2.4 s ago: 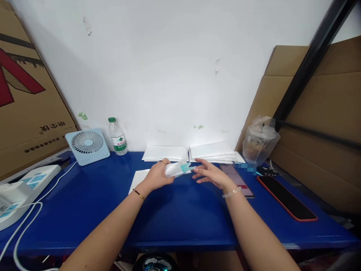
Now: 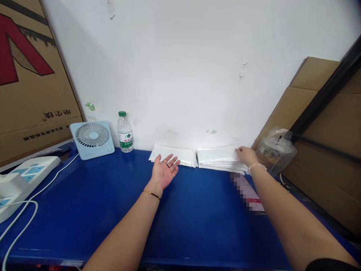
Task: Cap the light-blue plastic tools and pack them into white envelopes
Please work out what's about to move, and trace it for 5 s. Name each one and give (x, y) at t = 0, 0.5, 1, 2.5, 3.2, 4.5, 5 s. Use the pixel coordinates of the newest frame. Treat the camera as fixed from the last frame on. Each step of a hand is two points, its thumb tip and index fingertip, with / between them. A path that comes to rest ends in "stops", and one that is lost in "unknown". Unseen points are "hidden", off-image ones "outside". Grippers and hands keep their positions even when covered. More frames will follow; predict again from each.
white padded envelope: (175, 154) (172, 155) (179, 155) (201, 149) (155, 154) (150, 163) (139, 168)
left hand: (162, 154)/(172, 155) (164, 161)/(165, 162) (166, 153)/(171, 150) (203, 138)/(190, 128) (146, 140)/(139, 133) (129, 151)/(138, 144) (127, 162)/(105, 165)
right hand: (237, 150)/(238, 153) (191, 164)/(185, 156) (203, 158)/(201, 157) (198, 167)/(195, 171) (200, 173)/(202, 177) (201, 185)/(202, 186) (204, 199)/(194, 172)

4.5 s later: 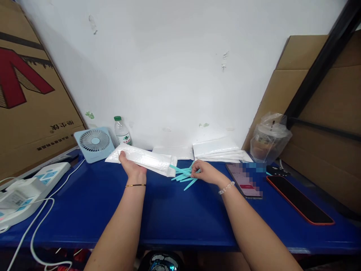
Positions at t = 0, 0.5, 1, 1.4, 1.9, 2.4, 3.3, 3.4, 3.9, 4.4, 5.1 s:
white padded envelope: (143, 160) (136, 165) stops
left hand: (123, 150)/(132, 144) (125, 161)/(106, 165) (194, 185)/(191, 168) (196, 186)/(195, 178) (190, 175)/(188, 177) (187, 174)/(186, 170) (186, 175)/(184, 175) (188, 177)/(186, 176) (188, 178)/(186, 179) (192, 182)/(189, 180) (191, 184)/(188, 182)
right hand: (192, 176)/(194, 176) (196, 188)/(187, 165) (203, 182)/(197, 168) (208, 185)/(204, 179) (202, 174)/(202, 175) (203, 173)/(203, 173) (204, 174)/(206, 172) (201, 177)/(202, 174) (199, 178)/(202, 178) (206, 183)/(207, 181) (199, 187)/(201, 185)

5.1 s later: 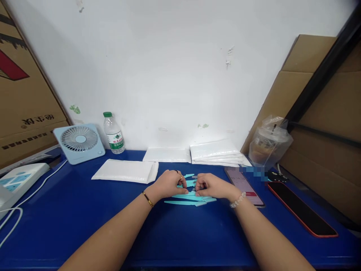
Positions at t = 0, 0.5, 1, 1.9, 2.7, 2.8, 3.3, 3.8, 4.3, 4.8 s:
light-blue plastic tool: (185, 202) (185, 202) (185, 202) (185, 202) (185, 202) (185, 202) (185, 202) (186, 210) (189, 195) (189, 195)
left hand: (188, 192)/(184, 189) (184, 182)/(182, 183) (184, 192)/(182, 191) (182, 185)/(182, 186) (191, 189)/(187, 191) (190, 187)/(187, 190) (172, 172)/(181, 172) (171, 173)/(172, 174) (182, 167)/(186, 174) (188, 177)/(188, 184)
right hand: (197, 196)/(198, 193) (207, 185)/(207, 184) (211, 194)/(211, 193) (206, 183)/(206, 183) (209, 184)/(210, 183) (210, 183)/(211, 182) (205, 186)/(206, 185) (206, 212)/(204, 207) (202, 192)/(202, 192) (207, 174)/(205, 175)

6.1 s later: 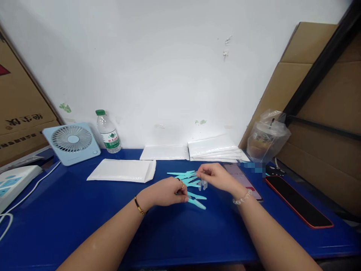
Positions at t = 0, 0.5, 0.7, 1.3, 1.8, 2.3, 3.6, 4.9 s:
light-blue plastic tool: (190, 199) (182, 212) stops
light-blue plastic tool: hidden hidden hidden (185, 174) (186, 171) (185, 172) (184, 197) (184, 197)
small clear plastic cap: hidden hidden hidden (207, 164) (202, 165) (200, 168) (200, 197) (200, 197)
left hand: (188, 199)/(185, 202) (181, 196)/(182, 192) (181, 191)/(185, 186) (181, 180)/(181, 181) (180, 174)/(178, 176) (179, 175)/(178, 176) (180, 180)/(180, 182) (182, 177)/(180, 179)
right hand: (198, 174)/(199, 178) (197, 191)/(194, 193) (195, 196)/(189, 196) (208, 164)/(205, 160) (206, 161)/(208, 166) (204, 166)/(203, 165) (206, 178)/(204, 181) (201, 174)/(198, 171)

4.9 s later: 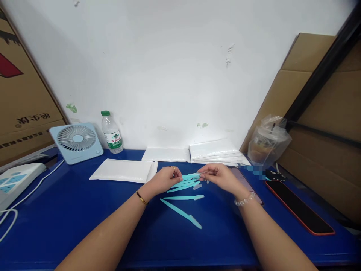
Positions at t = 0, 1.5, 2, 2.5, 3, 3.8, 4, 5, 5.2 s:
light-blue plastic tool: (186, 178) (180, 195) stops
light-blue plastic tool: hidden (185, 176) (186, 175) (186, 192) stops
left hand: (183, 179)/(181, 180) (176, 179)/(177, 183) (179, 177)/(180, 180) (184, 189)/(183, 192) (181, 184)/(183, 185) (180, 184)/(182, 187) (181, 184)/(183, 188) (179, 179)/(180, 179) (180, 178)/(180, 178)
right hand: (202, 176)/(198, 173) (200, 170)/(201, 173) (200, 169)/(201, 172) (213, 177)/(210, 175) (210, 181)/(207, 183) (204, 187)/(202, 187) (198, 188)/(197, 189) (214, 186)/(209, 184) (209, 181)/(205, 176)

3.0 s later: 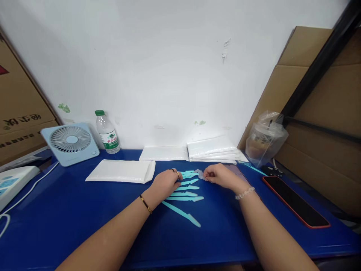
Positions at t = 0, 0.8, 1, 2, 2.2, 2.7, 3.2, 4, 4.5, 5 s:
light-blue plastic tool: hidden hidden hidden (183, 176) (184, 175) (185, 173) (186, 185) stops
small clear plastic cap: hidden hidden hidden hidden hidden hidden (201, 174) (205, 169) (199, 164) (195, 171)
left hand: (180, 183)/(181, 184) (178, 183)/(180, 185) (179, 183)/(181, 186) (178, 178)/(178, 178) (178, 177)/(179, 177) (182, 176)/(181, 176) (183, 185)/(182, 183) (177, 174)/(176, 175) (178, 173)/(176, 175) (179, 179)/(177, 180)
right hand: (208, 179)/(205, 181) (202, 185)/(200, 185) (197, 187)/(195, 188) (212, 184)/(208, 182) (207, 179)/(203, 174) (200, 163)/(198, 163) (205, 172)/(202, 171) (204, 168)/(207, 168) (203, 161)/(206, 161) (199, 167)/(200, 168)

